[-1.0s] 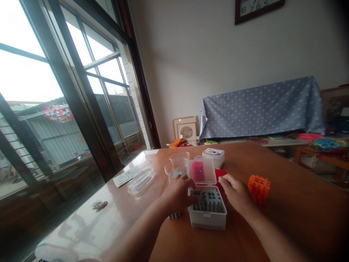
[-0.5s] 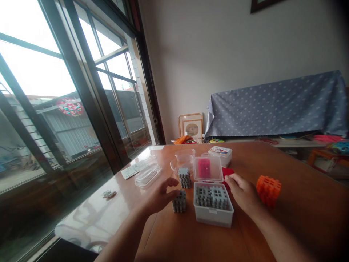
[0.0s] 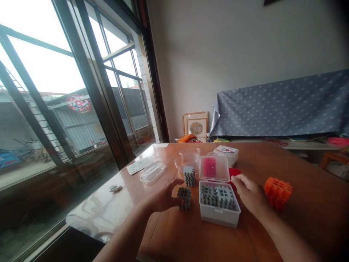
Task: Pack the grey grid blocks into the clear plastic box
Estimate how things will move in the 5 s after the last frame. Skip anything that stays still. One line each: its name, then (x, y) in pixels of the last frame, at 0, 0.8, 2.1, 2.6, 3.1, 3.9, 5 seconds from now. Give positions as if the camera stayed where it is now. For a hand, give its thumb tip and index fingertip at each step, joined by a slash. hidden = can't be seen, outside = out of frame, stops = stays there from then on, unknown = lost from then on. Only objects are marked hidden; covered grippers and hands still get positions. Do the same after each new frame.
stack of grey grid blocks: (184, 198) (184, 198) (185, 197) (184, 198) (185, 207) (195, 226) (212, 239)
left hand: (181, 203)/(183, 183) (183, 202)/(183, 185) (183, 211)/(184, 197) (186, 214)/(184, 196) (187, 222)/(184, 205) (198, 246)/(194, 222) (214, 256)/(207, 226)
right hand: (233, 178)/(235, 188) (234, 178)/(235, 187) (232, 178)/(234, 188) (238, 179)/(239, 185) (238, 208)/(237, 215) (203, 228)/(206, 242) (226, 240)/(229, 257)

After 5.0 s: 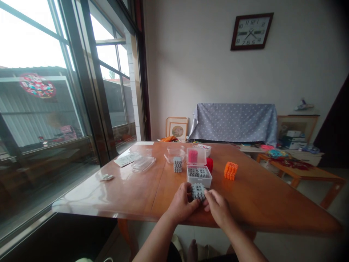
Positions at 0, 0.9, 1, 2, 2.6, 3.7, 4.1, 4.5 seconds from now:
grey grid block: hidden (198, 189) (198, 190) (204, 171) (197, 171) stops
left hand: (198, 203)/(194, 189) (197, 197)/(194, 188) (197, 197)/(194, 188) (198, 198)/(194, 188) (185, 180)/(184, 174) (187, 176)/(192, 175) stops
right hand: (205, 191)/(206, 202) (202, 184)/(204, 192) (203, 185)/(204, 192) (209, 169)/(207, 164) (202, 171)/(202, 171) (198, 176)/(194, 176) stops

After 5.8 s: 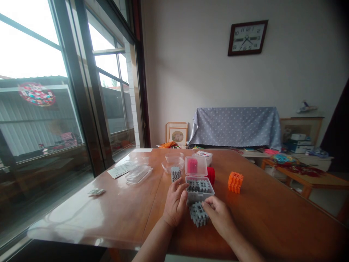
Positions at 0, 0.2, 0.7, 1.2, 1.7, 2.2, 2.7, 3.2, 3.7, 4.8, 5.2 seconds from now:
grey grid block: (199, 210) (199, 210) (203, 207) (204, 181) (194, 186) (193, 187) (193, 188) (193, 188) (193, 187) hidden hidden
left hand: (185, 192)/(189, 186) (185, 192)/(189, 186) (186, 192)/(189, 186) (190, 197)/(189, 187) (188, 200)/(189, 187) (187, 201)/(190, 187) (187, 199)/(192, 189) stops
right hand: (203, 203)/(204, 208) (204, 202)/(205, 207) (208, 199)/(206, 198) (210, 178)/(209, 177) (199, 184)/(198, 185) (199, 190)/(196, 191) (199, 190)/(197, 193) (201, 191)/(196, 190) (203, 192)/(197, 190) (211, 193)/(210, 189) (210, 190)/(207, 185)

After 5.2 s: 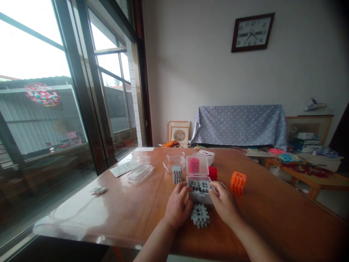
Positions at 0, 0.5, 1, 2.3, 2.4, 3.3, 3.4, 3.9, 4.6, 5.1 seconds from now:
grey grid block: hidden (201, 212) (200, 212) (220, 191) (216, 188) (193, 187) stops
right hand: (212, 190)/(209, 185) (217, 197)/(215, 197) (206, 222)/(203, 204) (219, 189)/(218, 183) (216, 183)/(216, 180) (199, 185)/(194, 185) (199, 187)/(194, 187) (201, 189)/(194, 189) (204, 190)/(199, 190) (204, 190)/(199, 190)

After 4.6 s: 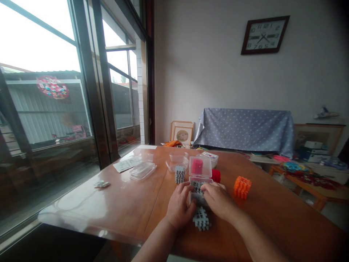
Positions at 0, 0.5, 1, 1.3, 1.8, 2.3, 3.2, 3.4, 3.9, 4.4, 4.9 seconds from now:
grey grid block: hidden hidden hidden hidden (201, 214) (201, 214) (201, 214) (202, 213) (201, 213) (204, 212) (209, 192)
left hand: (193, 202)/(196, 190) (194, 203)/(197, 188) (194, 199)/(196, 191) (194, 198)/(196, 189) (186, 192)/(190, 188) (189, 200)/(189, 199) (199, 224)/(197, 212) (198, 224)/(197, 209) (198, 223)/(198, 208) (203, 225)/(201, 207) (199, 219)/(192, 197)
right hand: (207, 192)/(202, 192) (208, 192)/(202, 192) (207, 191)/(202, 191) (208, 191)/(202, 190) (217, 203)/(215, 204) (217, 213)/(215, 212) (212, 217)/(209, 214) (212, 216)/(209, 214) (213, 216)/(210, 213) (216, 224)/(211, 204) (215, 202)/(210, 191)

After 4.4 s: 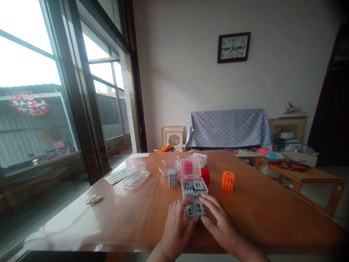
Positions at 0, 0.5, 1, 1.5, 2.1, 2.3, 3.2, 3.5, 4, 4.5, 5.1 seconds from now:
grey grid block: (195, 208) (198, 189) (196, 186) (196, 186) hidden hidden hidden hidden hidden hidden hidden
grey grid block: hidden hidden hidden hidden (192, 211) (193, 211) (193, 210) (196, 185) (192, 185) (194, 185) hidden
left hand: (194, 220)/(191, 203) (191, 215)/(183, 196) (189, 213)/(186, 199) (190, 215)/(189, 204) (191, 222)/(189, 207) (190, 223)/(190, 207) (192, 221)/(186, 202) (190, 214)/(181, 194) (189, 212)/(182, 194) (188, 210)/(183, 195) (187, 207)/(182, 195)
right hand: (206, 217)/(200, 199) (204, 197)/(199, 189) (199, 186)/(199, 184) (200, 185)/(197, 183) (203, 191)/(200, 194) (202, 202)/(200, 203) (200, 216)/(194, 208) (196, 187)/(193, 180) (196, 181)/(192, 177) (198, 185)/(199, 191) (197, 182)/(195, 185)

